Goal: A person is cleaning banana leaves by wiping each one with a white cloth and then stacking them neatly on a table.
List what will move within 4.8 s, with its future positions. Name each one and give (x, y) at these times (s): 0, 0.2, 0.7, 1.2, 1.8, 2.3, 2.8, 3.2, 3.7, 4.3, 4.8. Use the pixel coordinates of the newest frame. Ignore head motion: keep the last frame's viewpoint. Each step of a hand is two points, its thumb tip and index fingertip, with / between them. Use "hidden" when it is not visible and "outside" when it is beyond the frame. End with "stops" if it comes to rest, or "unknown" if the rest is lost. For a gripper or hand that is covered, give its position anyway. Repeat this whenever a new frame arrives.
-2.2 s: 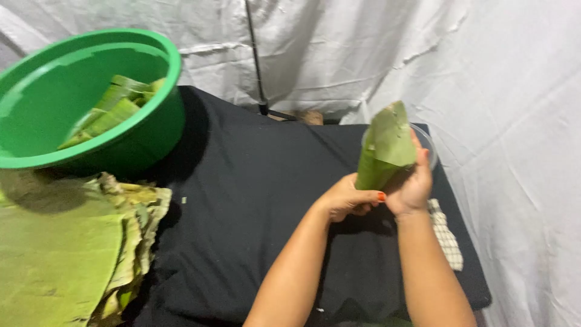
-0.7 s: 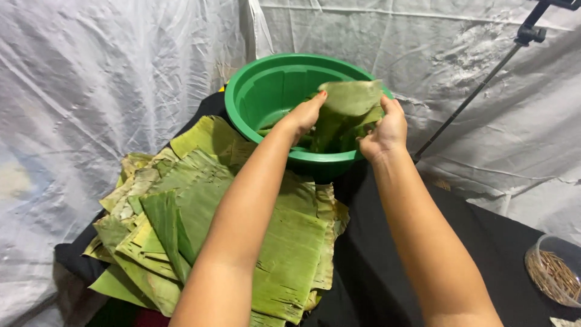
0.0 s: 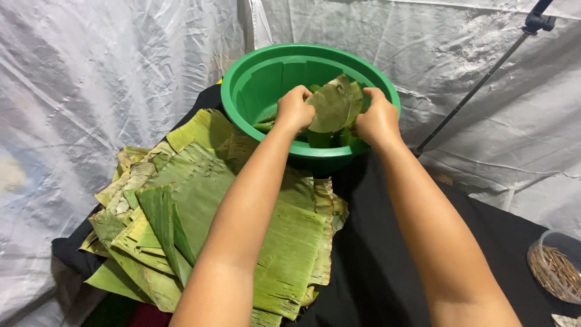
folded banana leaf cone: (330, 111) (333, 116) (332, 129) stops
left hand: (308, 111)/(313, 103) (311, 116)/(318, 110) (321, 119)/(316, 100) (320, 95)/(329, 85) (208, 179)/(210, 168) (205, 216)/(180, 207) (160, 233)/(148, 219) outside outside outside outside
right hand: (359, 118)/(367, 91) (355, 114)/(353, 106) (366, 121)/(359, 124) (368, 115)/(362, 115) (314, 182)/(306, 173) (293, 270)/(295, 256) (300, 279)/(316, 257) outside (252, 308)/(274, 275) outside/(252, 314) outside

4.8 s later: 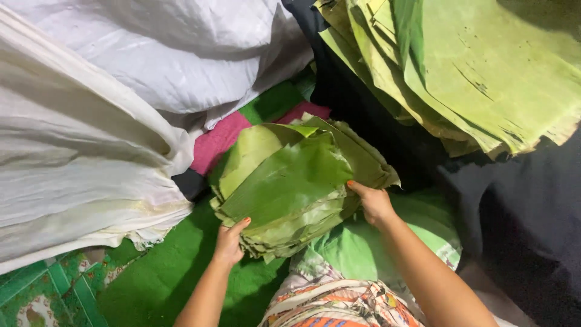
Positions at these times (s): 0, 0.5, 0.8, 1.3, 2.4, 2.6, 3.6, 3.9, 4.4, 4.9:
stack of banana leaves: (298, 186) (313, 162) (310, 116) (438, 56) (468, 52) (466, 57) (485, 59) stops
rectangular banana leaf piece: (287, 180) (289, 167) (261, 114) outside (495, 40) (502, 44) (488, 49) (502, 59) (508, 19) (464, 49)
left hand: (245, 222)/(240, 212) (228, 219)/(229, 218) (247, 210)/(261, 199) (438, 178)/(427, 147) (415, 43)/(360, 57) (423, 66)/(362, 63) (390, 18)/outside outside outside outside
right hand: (344, 187)/(353, 179) (380, 163)/(385, 140) (451, 161)/(401, 92) (472, 111)/(512, 62) (564, 58)/outside (483, 123)/(499, 84) (550, 155)/(550, 137) (544, 152)/(557, 142) (507, 146)/(539, 110) (537, 124)/(538, 113)

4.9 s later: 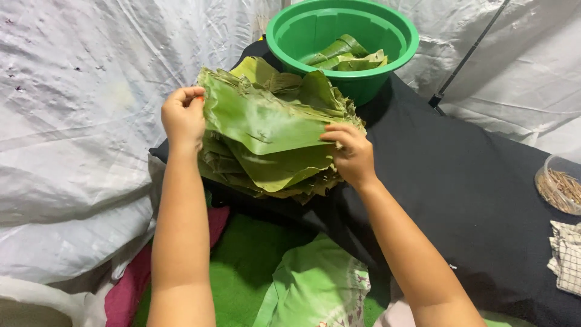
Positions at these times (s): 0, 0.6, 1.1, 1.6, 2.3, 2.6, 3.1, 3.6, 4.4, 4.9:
rectangular banana leaf piece: (263, 123) (392, 139) (446, 174) (429, 190) (437, 188) (436, 189) (435, 189) (436, 187) (445, 191) (444, 190)
white checkered cloth: (566, 256) (566, 256) (566, 256) (566, 256) (566, 256) (566, 256) (566, 256) (566, 256) (455, 181) (467, 190)
left hand: (202, 101)/(205, 94) (325, 97)/(322, 97) (391, 132)/(384, 135) (376, 153)/(378, 153) (393, 169)/(382, 138) (395, 171)/(381, 142) (385, 161)/(379, 158) (389, 171)/(383, 166) (387, 178)/(394, 164) (385, 178)/(393, 170)
right hand: (328, 142)/(319, 137) (482, 139)/(479, 143) (505, 204)/(518, 188) (477, 216)/(491, 197) (479, 211)/(491, 204) (481, 212)/(494, 205) (481, 211)/(495, 205) (507, 213)/(519, 204) (455, 194)/(461, 184) (454, 198)/(459, 185)

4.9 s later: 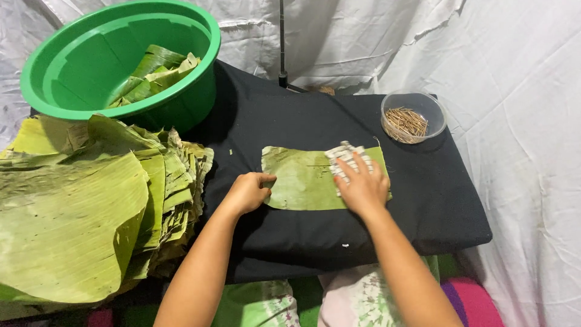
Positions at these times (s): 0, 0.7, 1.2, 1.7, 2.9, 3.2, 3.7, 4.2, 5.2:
white checkered cloth: (349, 163) (303, 166) (356, 150) (316, 164) (317, 157) (352, 151) (316, 166) (356, 169) (336, 179)
right hand: (339, 179)/(339, 164) (297, 181)/(297, 170) (345, 162)/(350, 148) (313, 181)/(314, 167) (316, 172)/(313, 158) (348, 164)/(348, 150) (315, 184)/(315, 168) (353, 186)/(353, 170) (357, 171)/(361, 155)

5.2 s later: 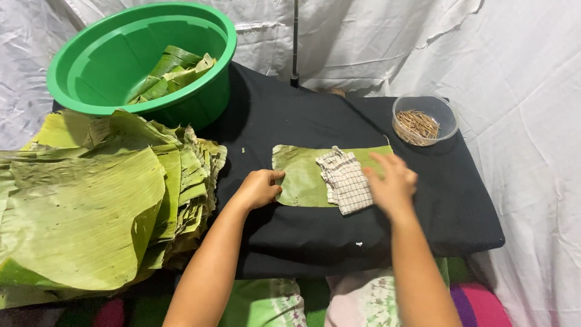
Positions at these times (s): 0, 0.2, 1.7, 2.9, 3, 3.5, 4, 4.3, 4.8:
white checkered cloth: (345, 181) (345, 181) (274, 166) (273, 148) (291, 142) (331, 170) (274, 164) (297, 152) (318, 158)
left hand: (277, 191)/(281, 175) (277, 191)/(282, 175) (304, 181)/(289, 173) (298, 156)/(289, 143) (316, 159)/(311, 146) (363, 203)/(357, 188) (303, 188)/(297, 175) (326, 173)/(318, 163) (346, 187)/(343, 173)
right hand: (367, 173)/(372, 158) (391, 179)/(398, 163) (394, 181)/(384, 178) stops

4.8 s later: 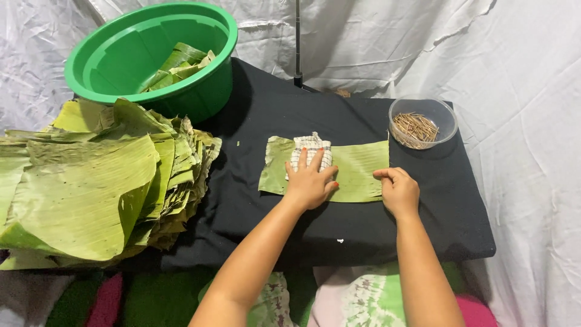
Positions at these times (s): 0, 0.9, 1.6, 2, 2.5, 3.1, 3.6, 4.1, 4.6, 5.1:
rectangular banana leaf piece: (325, 170) (325, 169) (327, 171) (325, 170) (325, 171) (329, 168) (327, 172) (327, 173) (328, 174) (337, 172)
white checkered cloth: (310, 154) (341, 166) (278, 150) (325, 176) (254, 165) (233, 165) (228, 168) stops
left hand: (335, 183)/(334, 170) (361, 204)/(366, 183) (295, 171)/(297, 164) (345, 206)/(347, 192) (278, 187)/(279, 177) (267, 177)/(260, 173) (272, 181)/(267, 169) (260, 185)/(272, 174) (261, 166)/(267, 163) (276, 150)/(277, 146)
right hand: (386, 180)/(373, 177) (385, 180)/(373, 177) (386, 181)/(373, 177) (385, 180)/(373, 177) (384, 180)/(372, 177) (385, 179)/(378, 175) (375, 192)/(375, 177) (388, 199)/(377, 185) (396, 188)/(392, 184) (391, 158)/(393, 156)

